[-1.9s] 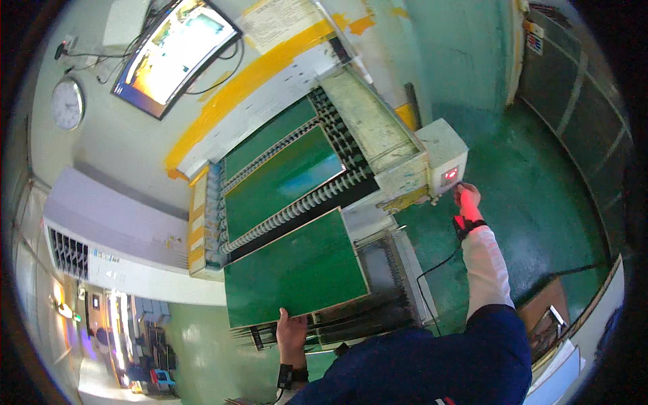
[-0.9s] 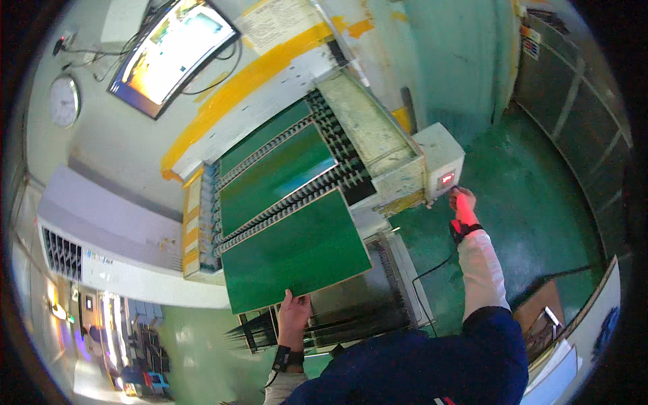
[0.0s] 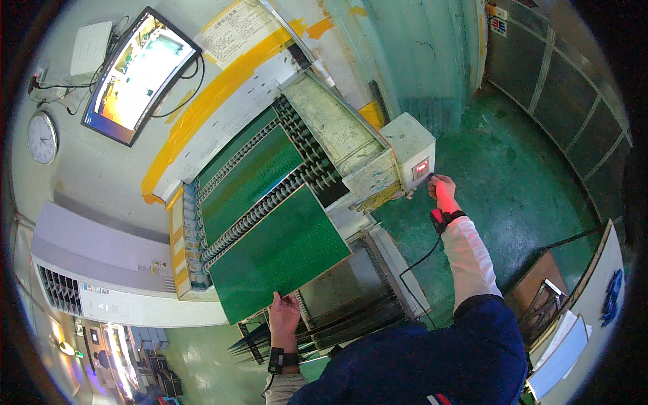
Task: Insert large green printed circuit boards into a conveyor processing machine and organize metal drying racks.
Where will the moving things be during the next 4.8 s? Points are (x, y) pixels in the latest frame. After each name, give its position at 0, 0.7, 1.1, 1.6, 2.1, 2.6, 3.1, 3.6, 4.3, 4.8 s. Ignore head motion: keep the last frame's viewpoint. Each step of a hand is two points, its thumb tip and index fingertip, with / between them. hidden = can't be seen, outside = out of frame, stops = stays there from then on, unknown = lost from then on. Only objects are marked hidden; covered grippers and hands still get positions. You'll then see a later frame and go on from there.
green circuit board: (277, 255) (271, 250) (273, 241) (273, 236) (273, 233) (270, 230) (265, 226) (251, 204) stops
left hand: (273, 294)/(281, 293) (272, 288)/(278, 287) (269, 279)/(278, 280) (268, 271)/(276, 270) (267, 270)/(276, 270) (264, 268)/(273, 267) (262, 265)/(269, 264) (258, 257)/(266, 258) (318, 307)/(319, 310) (331, 329)/(323, 325)

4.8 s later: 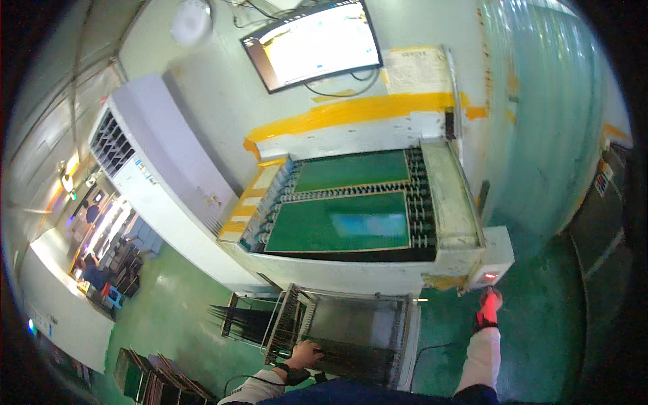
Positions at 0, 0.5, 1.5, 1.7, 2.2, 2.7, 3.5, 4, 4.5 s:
left hand: (322, 357)/(318, 349) (319, 359)/(317, 349) (320, 359)/(316, 349) (320, 357)/(317, 349) (319, 359)/(316, 349) (319, 357)/(318, 348) (319, 357)/(318, 348) (326, 350)/(325, 342) (339, 347)/(339, 345)
right hand: (490, 286)/(490, 290) (487, 286)/(489, 288) (486, 286)/(488, 287) (486, 287)/(488, 287) (486, 286)/(487, 287) (485, 286)/(487, 287) (484, 289)/(483, 292) (458, 361)/(457, 365) (447, 387)/(446, 391)

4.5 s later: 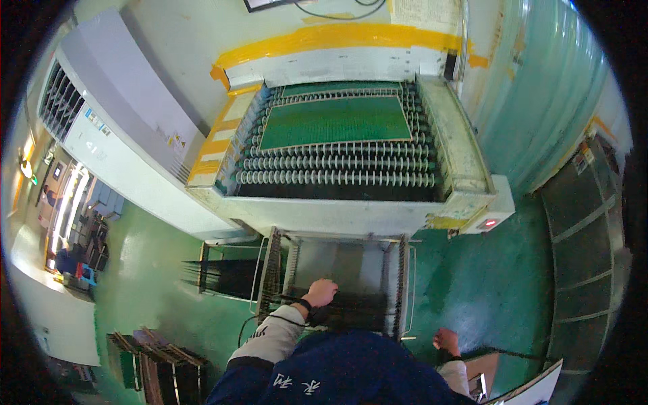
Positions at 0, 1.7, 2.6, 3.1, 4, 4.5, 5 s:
green circuit board: hidden (359, 185) (390, 191) (407, 172) stops
left hand: (335, 294)/(333, 292) (315, 205)/(318, 209) (313, 196)/(320, 204) (316, 196)/(323, 203) (342, 259)/(344, 259) (322, 297)/(319, 293) (313, 300)/(313, 294)
right hand: (439, 332)/(440, 337) (422, 337)/(423, 338) (418, 337)/(416, 339) (414, 344)/(418, 344) (412, 334)/(416, 333) (414, 323)/(414, 325) (411, 321)/(412, 320)

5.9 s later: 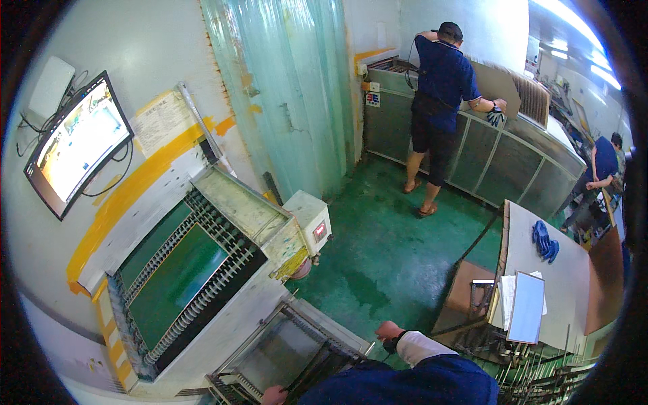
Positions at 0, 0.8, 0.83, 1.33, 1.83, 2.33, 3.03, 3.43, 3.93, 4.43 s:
green circuit board: hidden (292, 370) (286, 371) (184, 352) (201, 332) (194, 323) (199, 313) (196, 314) (199, 308) (198, 306)
left hand: (286, 392)/(285, 387) (258, 398)/(253, 394) (250, 399)/(244, 397) (206, 388)/(205, 384) (224, 362)/(226, 363) (216, 348)/(219, 349) (211, 341)/(215, 341) (209, 338)/(214, 340) (203, 335)/(210, 337) (202, 333)/(209, 333)

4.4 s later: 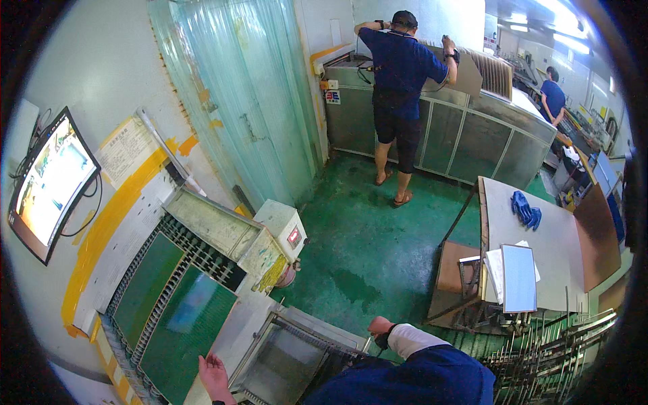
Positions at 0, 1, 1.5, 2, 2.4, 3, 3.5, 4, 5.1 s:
green circuit board: (187, 332) (171, 313) stops
left hand: (198, 358)/(205, 357) (277, 395)/(275, 391) (293, 395)/(292, 398) (295, 398)/(290, 401) outside outside outside outside (303, 403)/(299, 404)
right hand: (371, 332)/(373, 330) (369, 334)/(370, 331) (364, 329)/(367, 329) (356, 313)/(357, 312) (316, 261)/(318, 266) (311, 241)/(313, 241) (309, 242)/(309, 243) (327, 286)/(330, 288) (398, 343)/(403, 342)

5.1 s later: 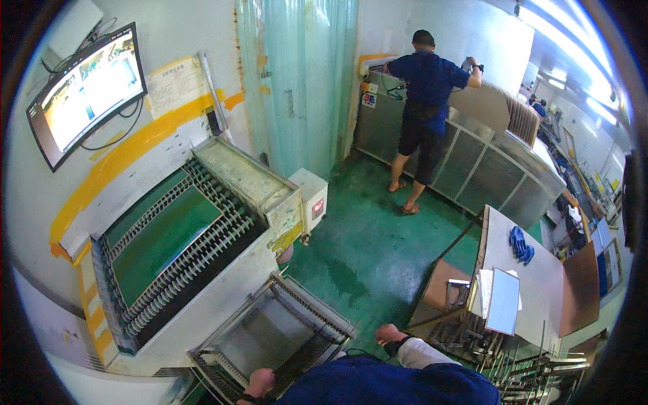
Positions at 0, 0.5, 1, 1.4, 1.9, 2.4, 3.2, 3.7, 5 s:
green circuit board: hidden (294, 365) (209, 315) (164, 301) (186, 299) (180, 283) (177, 280) (175, 272) (175, 272)
left hand: (274, 379)/(269, 379) (274, 386)/(272, 383) (195, 367)/(188, 364) (188, 351)/(190, 349) (211, 323)/(213, 323) (201, 300)/(206, 301) (197, 293)/(206, 295) (205, 297)/(211, 299) (279, 378)/(279, 378)
right hand: (373, 339)/(378, 339) (365, 334)/(369, 333) (356, 326)/(357, 326) (359, 326)/(362, 330) (371, 321)/(373, 325) (369, 325)/(371, 329) (366, 336)/(367, 333) (364, 333)/(366, 334) (363, 333)/(363, 329)

